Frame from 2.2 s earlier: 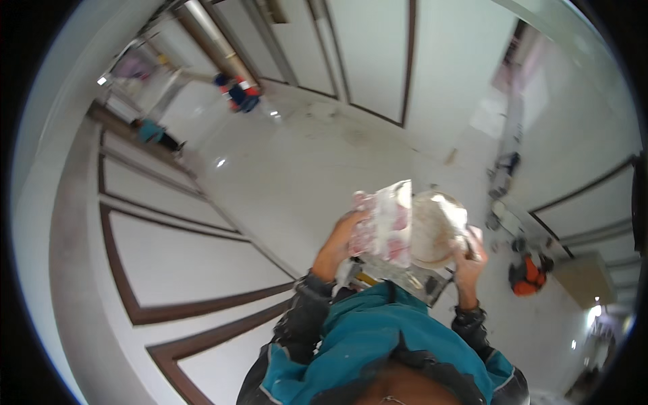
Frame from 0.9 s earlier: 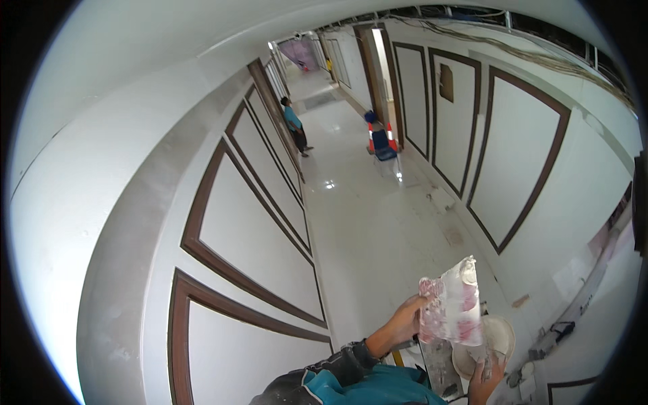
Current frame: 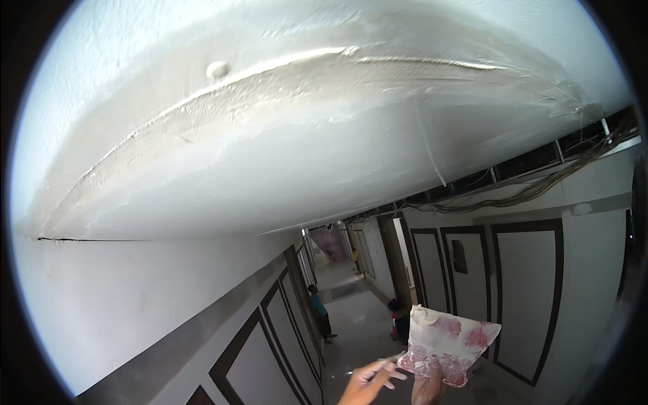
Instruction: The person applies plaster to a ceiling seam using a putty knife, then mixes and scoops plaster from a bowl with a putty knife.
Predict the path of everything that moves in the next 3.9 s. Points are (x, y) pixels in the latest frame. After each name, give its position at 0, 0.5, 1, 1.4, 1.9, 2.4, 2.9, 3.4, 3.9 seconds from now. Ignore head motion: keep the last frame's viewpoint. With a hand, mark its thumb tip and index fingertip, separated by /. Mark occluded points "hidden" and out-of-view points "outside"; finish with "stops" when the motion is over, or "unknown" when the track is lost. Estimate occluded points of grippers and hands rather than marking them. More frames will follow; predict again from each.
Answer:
wide red plaster scraper: (448, 344) (474, 333) (475, 336) (480, 339) (481, 337) (483, 339) (489, 327) (485, 368) (491, 368)
left hand: (396, 369)/(407, 366) (373, 182)/(352, 159) (387, 115)/(365, 101) (365, 99)/(372, 91) (360, 92)/(387, 113) (389, 102)/(413, 135) (348, 224)/(360, 218) (501, 112)/(508, 125) (487, 107)/(491, 106)
right hand: (433, 377)/(433, 359) (457, 353)/(477, 332) (452, 360)/(470, 343) (462, 355)/(481, 341) (461, 354)/(480, 339) (462, 355)/(480, 342) (459, 336)/(472, 324) (457, 372)/(481, 364) (462, 374)/(481, 364)

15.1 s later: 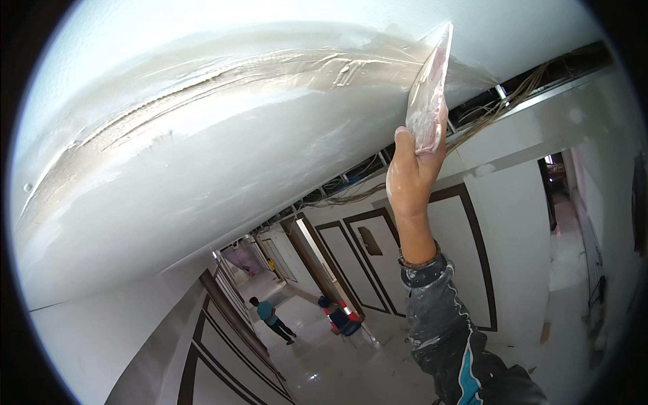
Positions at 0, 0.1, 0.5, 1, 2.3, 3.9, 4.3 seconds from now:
wide red plaster scraper: (429, 93) (410, 98) (123, 254) (218, 155) (61, 184) (334, 67) (114, 127)
right hand: (406, 134)/(430, 85) (383, 135)/(413, 85) (171, 295)/(130, 237) (214, 177)/(225, 152) (88, 248)/(70, 170) (256, 161)/(287, 87) (89, 243)/(108, 121)

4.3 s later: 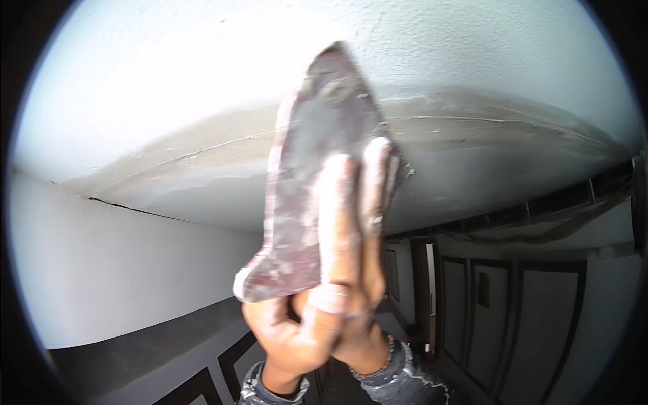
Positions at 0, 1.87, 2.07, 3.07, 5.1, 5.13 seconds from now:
wide red plaster scraper: (319, 172) (326, 177) (192, 192) (199, 188) (222, 244) (226, 242)
left hand: (333, 292)/(314, 242) (313, 263)/(295, 242) (196, 267)/(191, 250) (204, 240)/(205, 210) (218, 286)/(212, 276) (218, 286)/(212, 279)
right hand: (274, 250)/(319, 174) (298, 263)/(324, 187) (198, 257)/(191, 211) (206, 241)/(185, 221) (231, 289)/(199, 284) (229, 287)/(198, 285)

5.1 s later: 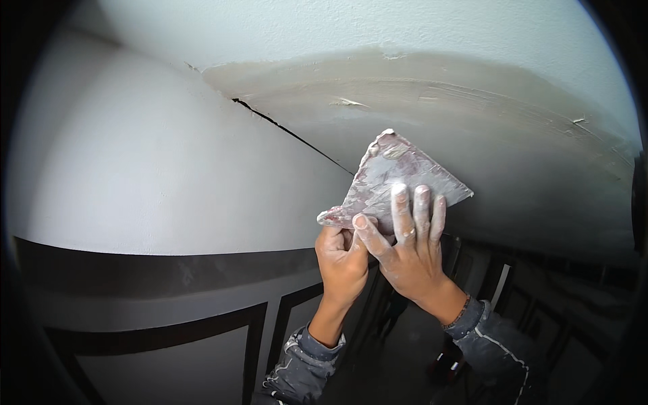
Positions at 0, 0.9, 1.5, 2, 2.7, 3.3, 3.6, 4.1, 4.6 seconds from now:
wide red plaster scraper: (397, 184) (444, 236) (411, 376) outside outside outside outside outside outside
left hand: (369, 227)/(362, 217) (434, 314)/(436, 280) (384, 385)/(393, 381) outside/(404, 403) outside outside outside outside outside
right hand: (375, 232)/(355, 217) (440, 269)/(452, 249) (393, 390)/(393, 387) unknown

